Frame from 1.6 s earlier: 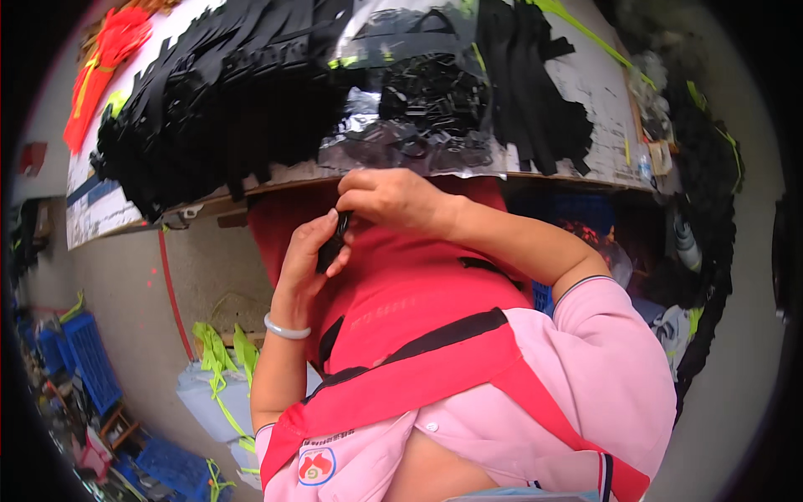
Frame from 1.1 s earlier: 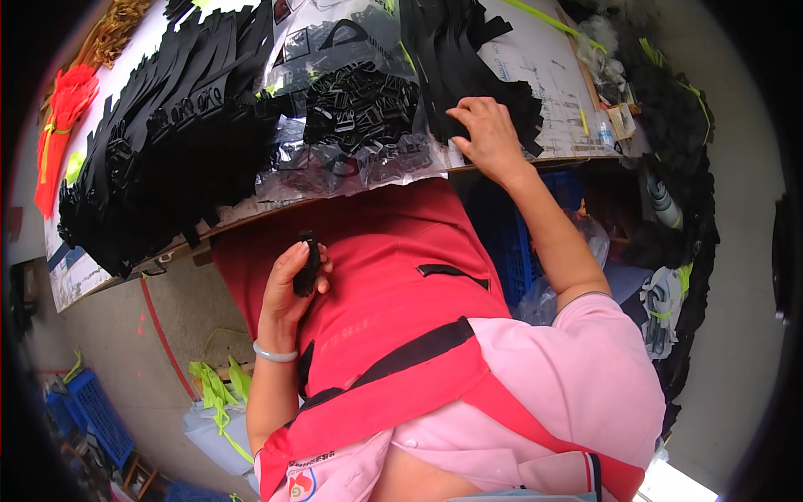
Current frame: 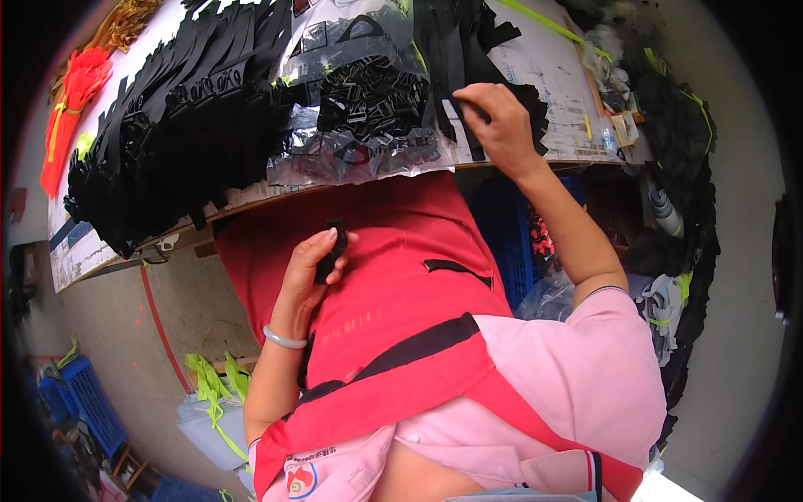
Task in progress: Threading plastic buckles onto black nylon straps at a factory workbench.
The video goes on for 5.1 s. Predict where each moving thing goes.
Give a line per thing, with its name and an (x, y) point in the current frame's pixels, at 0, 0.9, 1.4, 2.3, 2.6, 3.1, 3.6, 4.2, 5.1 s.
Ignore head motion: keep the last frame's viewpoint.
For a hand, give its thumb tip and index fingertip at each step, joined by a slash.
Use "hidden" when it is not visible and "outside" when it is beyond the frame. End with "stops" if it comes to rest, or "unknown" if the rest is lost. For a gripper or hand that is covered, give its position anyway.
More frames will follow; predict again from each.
black nylon strap: (462, 75) (460, 67) (348, 236) (365, 243) (349, 248) (313, 287) (125, 100) hidden hidden
black plastic buckle: (336, 230) (316, 206) (303, 192) (282, 209) (284, 205) (275, 234) (120, 157) hidden hidden
black plastic buckle: hidden hidden hidden hidden hidden hidden hidden (197, 251) (277, 217)
left hand: (330, 226)/(345, 238) (301, 248)/(298, 240) (305, 212)/(309, 199) (275, 209)/(282, 211) (282, 211)/(283, 207) (271, 247)/(273, 239) (121, 165)/(125, 156) (170, 222)/(166, 194) (273, 225)/(285, 227)
right hand: (463, 110)/(458, 100) (461, 62)/(447, 69) (327, 207)/(326, 215) (348, 138)/(341, 139) (316, 220)/(325, 225) (273, 212)/(285, 220) (160, 102)/(162, 92) (194, 192)/(188, 191) (308, 95)/(308, 76)

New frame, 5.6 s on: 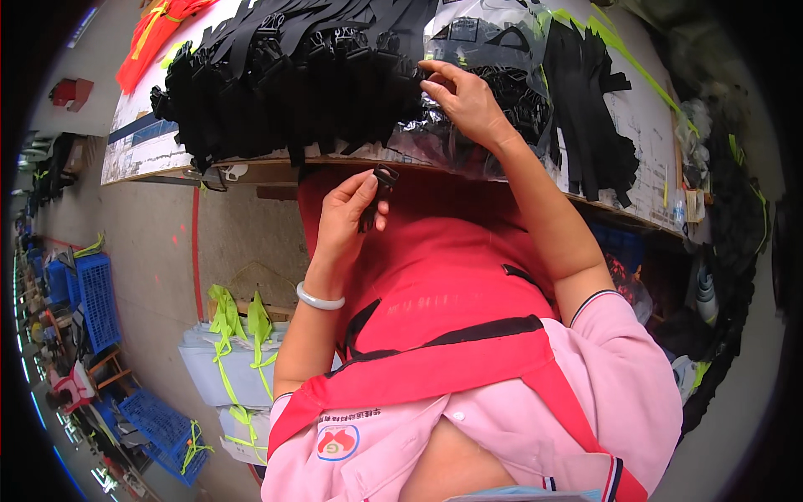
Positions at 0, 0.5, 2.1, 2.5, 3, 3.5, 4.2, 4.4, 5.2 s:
black nylon strap: hidden hidden (558, 135) (522, 158) (421, 218) (413, 173) (457, 223) (443, 224) (349, 252)
black plastic buckle: (385, 177) (411, 189) (502, 187) (426, 236) (398, 155) (402, 175) (391, 170) (384, 168) (395, 181)
left hand: (371, 177)/(386, 174) (391, 180)/(417, 201) (481, 186)/(487, 189) (414, 238)/(414, 231) (386, 175)/(390, 164) (391, 183)/(394, 172) (385, 178)/(391, 179) (383, 181)/(382, 174) (379, 187)/(384, 198)
right hand: (427, 85)/(426, 65) (423, 196)/(424, 192) (510, 215)/(505, 211) (583, 114)/(565, 114) (420, 194)/(417, 200) (425, 173)/(415, 167) (437, 185)/(438, 197) (422, 194)/(425, 206) (417, 221)/(425, 224)

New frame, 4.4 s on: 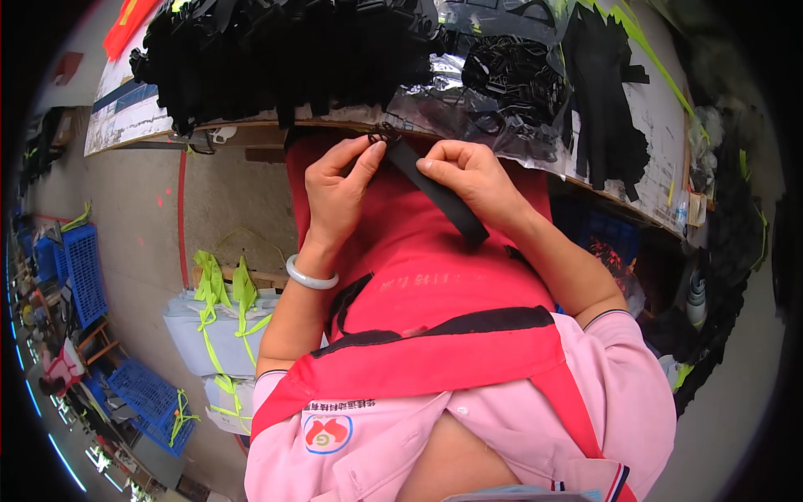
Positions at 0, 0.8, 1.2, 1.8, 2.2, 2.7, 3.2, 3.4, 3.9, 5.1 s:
black nylon strap: (445, 201) (339, 225) (381, 241) outside outside hidden hidden hidden hidden hidden
black plastic buckle: (384, 134) (395, 149) (396, 187) (348, 18) (348, 18) hidden hidden hidden hidden hidden
black nylon strap: hidden hidden hidden hidden hidden hidden hidden hidden (594, 118) (476, 172)
black plastic buckle: hidden hidden hidden (331, 123) (354, 141) (384, 156) (414, 194) (420, 192) (438, 204) (363, 149)
left hand: (381, 148)/(381, 140) (376, 154)/(381, 167) (376, 182)/(385, 178) (330, 88)/(327, 64) (356, 138)/(358, 106) (389, 163)/(392, 130) (410, 193)/(422, 188) (416, 192)/(425, 190) (435, 201)/(441, 203) (371, 161)/(371, 151)
right hand: (424, 165)/(426, 179) (416, 194)/(424, 197) (417, 131)/(418, 137) outside (364, 70)/(345, 56) (392, 159)/(389, 154) (584, 163)/(593, 155) (574, 179)/(590, 166) (592, 157)/(590, 159) (539, 120)/(527, 119)

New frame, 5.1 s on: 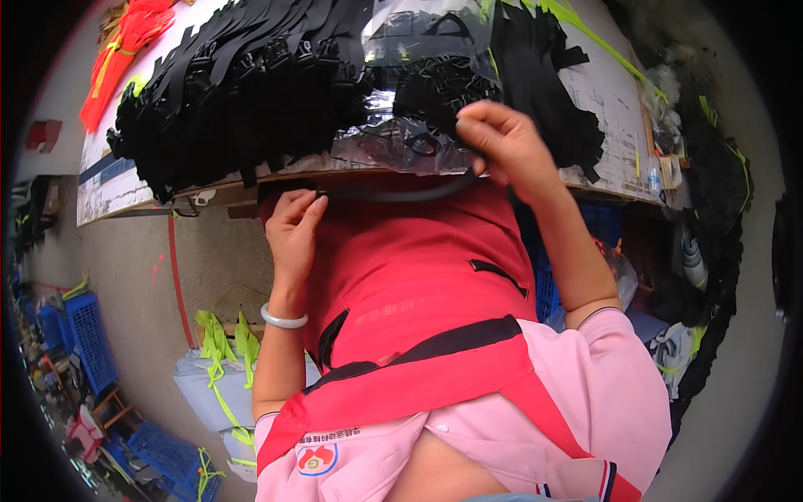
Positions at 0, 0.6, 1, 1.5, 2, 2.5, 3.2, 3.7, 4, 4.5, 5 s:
black nylon strap: (420, 195) (364, 194) (340, 201) (391, 221) (372, 233) (264, 39) hidden hidden hidden hidden hidden
black plastic buckle: (320, 195) (352, 178) (346, 188) (327, 189) (335, 191) (211, 118) hidden hidden hidden hidden hidden
handful of black plastic buckles: hidden hidden hidden hidden hidden hidden hidden hidden hidden (432, 77) (413, 92)
left hand: (328, 204)/(327, 195) (344, 200)/(342, 184) (336, 196)/(347, 192) (323, 189)/(328, 186) (333, 204)/(334, 191) (210, 146)/(220, 119) (334, 152)/(340, 145) (427, 111)/(429, 101) (448, 89)/(426, 51) (449, 83)/(442, 68) (418, 57)/(430, 62)
right hand: (463, 130)/(454, 132) (372, 184)/(362, 183) (359, 202)/(356, 196) (370, 194)/(375, 205) (350, 184)/(355, 194) unknown

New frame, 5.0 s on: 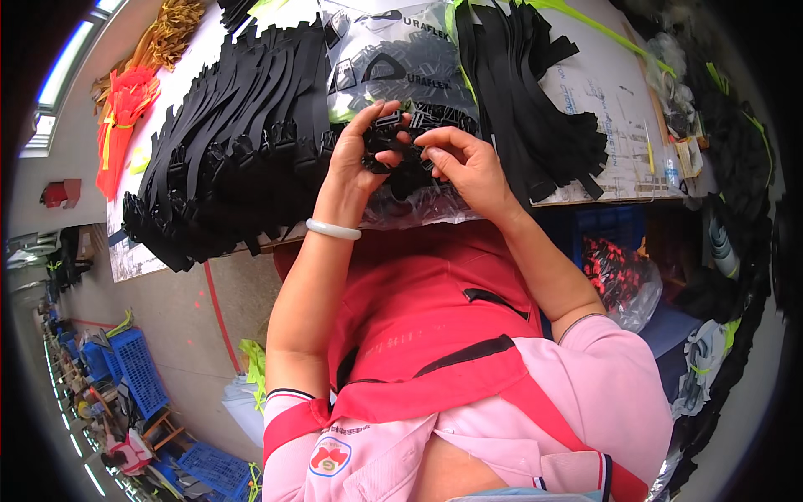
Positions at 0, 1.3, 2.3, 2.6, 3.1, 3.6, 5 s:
black plastic buckle: hidden (360, 329) (366, 345) (354, 333) (357, 281) (370, 270) (363, 281)
handful of black plastic buckles: (383, 141) (358, 265) (364, 301) (356, 286) (354, 309) (362, 291) (343, 291)
left hand: (378, 104)/(395, 104) (351, 245)/(360, 233) (352, 272)/(363, 273) (344, 264)/(355, 267) (347, 281)/(361, 281) (373, 279)/(379, 281) (368, 290)/(365, 288)
right hand: (430, 153)/(418, 144) (380, 326)/(373, 318) (378, 339)/(376, 331) (365, 329)/(361, 321) (370, 283)/(370, 284) (400, 267)/(394, 261) (506, 119)/(485, 123)

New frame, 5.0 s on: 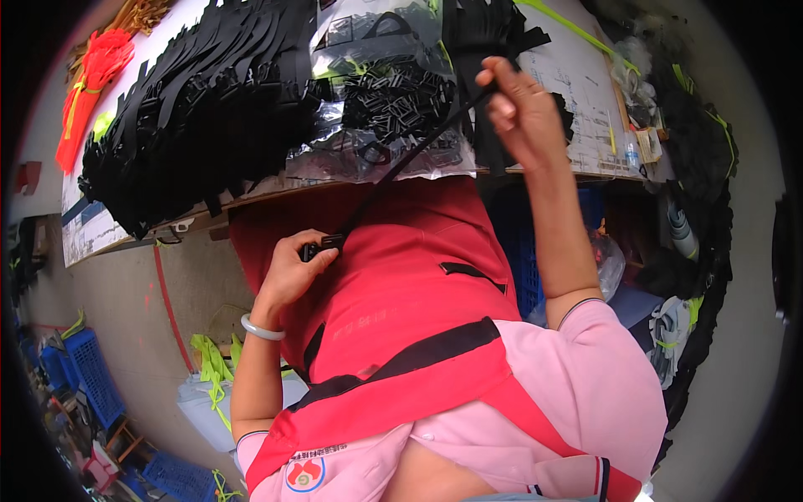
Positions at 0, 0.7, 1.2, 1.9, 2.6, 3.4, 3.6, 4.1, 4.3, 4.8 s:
black nylon strap: (424, 144) (346, 249) (344, 234) (352, 200) (358, 254) (338, 276) (215, 142) (154, 80) hidden hidden
black plastic buckle: (333, 241) (305, 203) (308, 192) (310, 205) (293, 206) (296, 234) (235, 283) (125, 152) hidden hidden
handful of black plastic buckles: (310, 252) (294, 225) (297, 227) (292, 232) (278, 238) (274, 258) (209, 294) (116, 193) (106, 175) (214, 238)
left hand: (337, 251)/(334, 249) (317, 213)/(315, 203) (318, 216)/(310, 203) (302, 212)/(309, 212) (293, 214)/(290, 211) (291, 242)/(290, 232) (221, 280)/(217, 262) (118, 159)/(124, 153) (116, 151)/(117, 145) (187, 211)/(211, 205)
right hand: (498, 72)/(476, 77) (339, 215)/(340, 223) (338, 212)/(336, 218) (365, 201)/(353, 194) (328, 226)/(339, 235) (297, 217)/(304, 225) (226, 19)/(243, 12) unknown

